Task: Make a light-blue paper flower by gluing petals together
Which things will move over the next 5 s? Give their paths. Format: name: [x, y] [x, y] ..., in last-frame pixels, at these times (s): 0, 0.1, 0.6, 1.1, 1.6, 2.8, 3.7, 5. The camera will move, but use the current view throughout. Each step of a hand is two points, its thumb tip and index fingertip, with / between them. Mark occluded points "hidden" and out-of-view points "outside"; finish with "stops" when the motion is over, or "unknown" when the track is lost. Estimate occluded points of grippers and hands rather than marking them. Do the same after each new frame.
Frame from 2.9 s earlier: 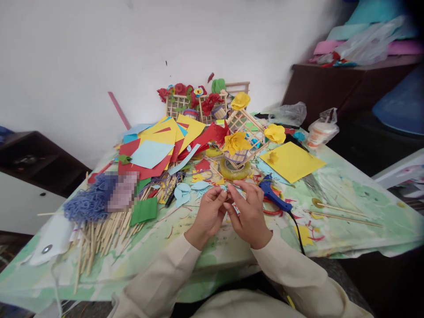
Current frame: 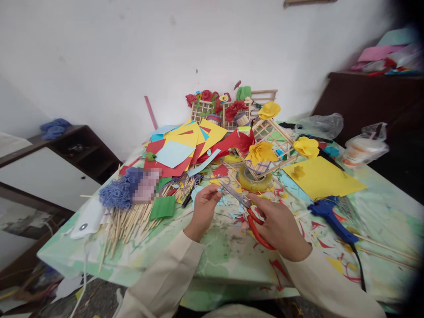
scissors with red and yellow handles: [252, 215] [252, 215] [253, 214] [252, 218] [257, 210] [292, 228] stops
light-blue paper flower on a thin stem: [221, 189] [221, 189] [224, 191] [224, 194] [225, 192] [241, 200] stops
left hand: [222, 193]/[220, 190] [223, 194]/[221, 191] [226, 196]/[226, 194] [227, 197]/[227, 197] [225, 195]/[224, 193] [241, 204]/[239, 203] [236, 201]/[235, 198] [239, 203]/[239, 203]
right hand: [247, 217]/[246, 196] [247, 217]/[247, 196] [247, 217]/[246, 193] [242, 222]/[240, 197] [250, 214]/[248, 196] [246, 200]/[238, 193] [243, 220]/[240, 202] [241, 216]/[238, 200]

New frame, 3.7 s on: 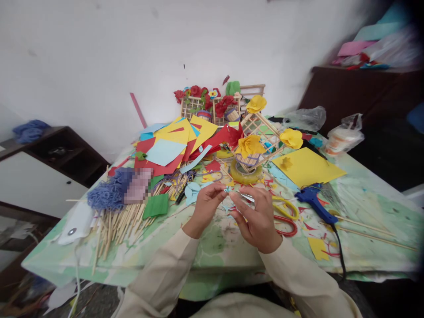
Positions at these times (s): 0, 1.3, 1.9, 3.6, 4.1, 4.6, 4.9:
light-blue paper flower on a thin stem: [227, 190] [229, 192] [226, 191] [213, 177] [218, 181] [214, 183] [222, 188]
left hand: [227, 193]/[226, 190] [230, 194]/[230, 195] [228, 193]/[227, 192] [215, 178]/[211, 176] [216, 175]/[215, 176] [215, 181]/[213, 182] [221, 189]/[221, 189]

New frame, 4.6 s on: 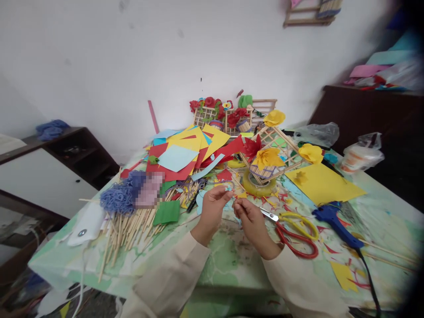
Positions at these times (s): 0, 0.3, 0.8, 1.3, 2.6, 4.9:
blue hot glue gun: [335, 223] [335, 223] [335, 223] [335, 223] [359, 206] [289, 201]
light-blue paper flower on a thin stem: [231, 193] [239, 199] [239, 199] [232, 190] [241, 201] hidden
left hand: [234, 192]/[231, 193] [240, 201]/[240, 200] [241, 200]/[239, 200] [235, 192]/[231, 193] [244, 199]/[240, 198] [309, 237]/[322, 234]
right hand: [235, 204]/[235, 213] [236, 208]/[232, 213] [237, 210]/[231, 214] [265, 222]/[261, 212] [340, 224]/[384, 213] [284, 215]/[281, 205]

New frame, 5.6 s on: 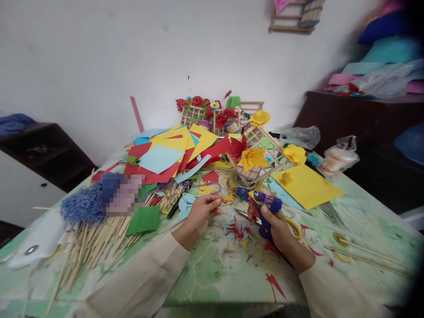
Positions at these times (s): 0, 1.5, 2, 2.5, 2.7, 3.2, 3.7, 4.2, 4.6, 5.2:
blue hot glue gun: [261, 203] [254, 212] [253, 212] [255, 212] [255, 212] [255, 213] [255, 213] [252, 214] [261, 203] [280, 215]
light-blue paper flower on a thin stem: [221, 198] [224, 202] [225, 202] [225, 201] [225, 201] [226, 203] [224, 201] [225, 201] [205, 183] [176, 174]
left hand: [226, 199]/[221, 199] [227, 203]/[222, 202] [226, 202]/[223, 201] [226, 201]/[223, 203] [225, 200]/[223, 202] [228, 201]/[226, 209] [225, 200]/[224, 205] [226, 201]/[227, 205] [206, 184]/[208, 187] [179, 176]/[182, 178]
right hand: [261, 205]/[252, 214] [247, 216]/[246, 220] [246, 217]/[251, 222] [246, 217]/[253, 223] [246, 216]/[251, 223] [246, 217]/[251, 223] [246, 218]/[252, 227] [243, 218]/[249, 226] [254, 213]/[262, 218] [286, 223]/[286, 215]

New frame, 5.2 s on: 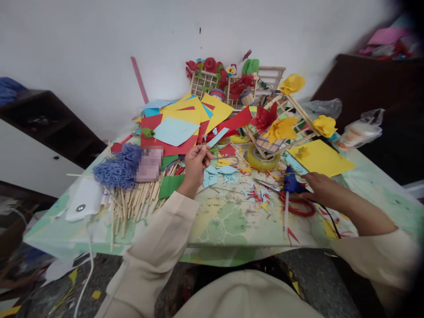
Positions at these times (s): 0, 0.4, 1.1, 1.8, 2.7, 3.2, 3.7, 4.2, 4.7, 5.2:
light-blue paper flower on a thin stem: [204, 143] [203, 145] [206, 146] [234, 164] stops
light-blue paper petal: hidden hidden [225, 170] [241, 159] [242, 160] [243, 161] [244, 163] [243, 162] [244, 162] [237, 155]
left hand: [208, 146]/[210, 148] [204, 146]/[206, 149] [208, 148]/[209, 151] [234, 164]/[233, 168] [238, 168]/[235, 171] [239, 169]/[237, 172] [239, 171]/[237, 174] [239, 171]/[237, 175] [239, 172]/[237, 176] [236, 167]/[236, 171]
right hand: [301, 190]/[301, 185] [237, 189]/[236, 192] [227, 174]/[225, 177] [242, 159]/[244, 159] [242, 160]/[242, 160] [240, 163]/[241, 160] [242, 164]/[240, 162] [241, 163]/[241, 161] [242, 163]/[241, 162] [246, 159]/[248, 152]

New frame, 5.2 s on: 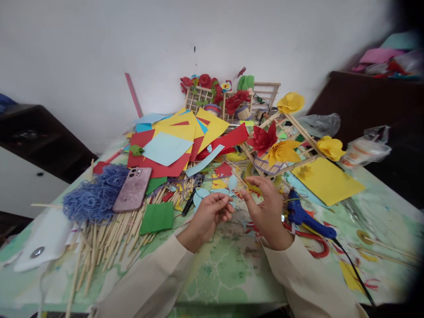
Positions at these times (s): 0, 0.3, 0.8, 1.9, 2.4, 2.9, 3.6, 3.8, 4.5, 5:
light-blue paper flower on a thin stem: [231, 193] [235, 197] [235, 196] [234, 196] [234, 197] [234, 197] [232, 195] [229, 191] [210, 174] [190, 167]
light-blue paper petal: [233, 182] [239, 187] [240, 189] [240, 189] [240, 190] [239, 189] [235, 186] [233, 182] [210, 165] [189, 157]
left hand: [232, 197]/[231, 201] [236, 200]/[234, 205] [237, 202]/[234, 206] [237, 202]/[234, 206] [236, 202]/[234, 207] [236, 202]/[234, 207] [234, 198]/[231, 201] [230, 195]/[227, 196] [213, 183]/[211, 183] [195, 172]/[193, 173]
right hand: [242, 189]/[245, 180] [240, 190]/[241, 179] [240, 190]/[241, 193] [239, 191]/[241, 194] [240, 191]/[241, 194] [239, 192]/[241, 194] [241, 189]/[247, 181] [250, 185]/[247, 185] [239, 192]/[238, 196] [208, 215]/[211, 213]

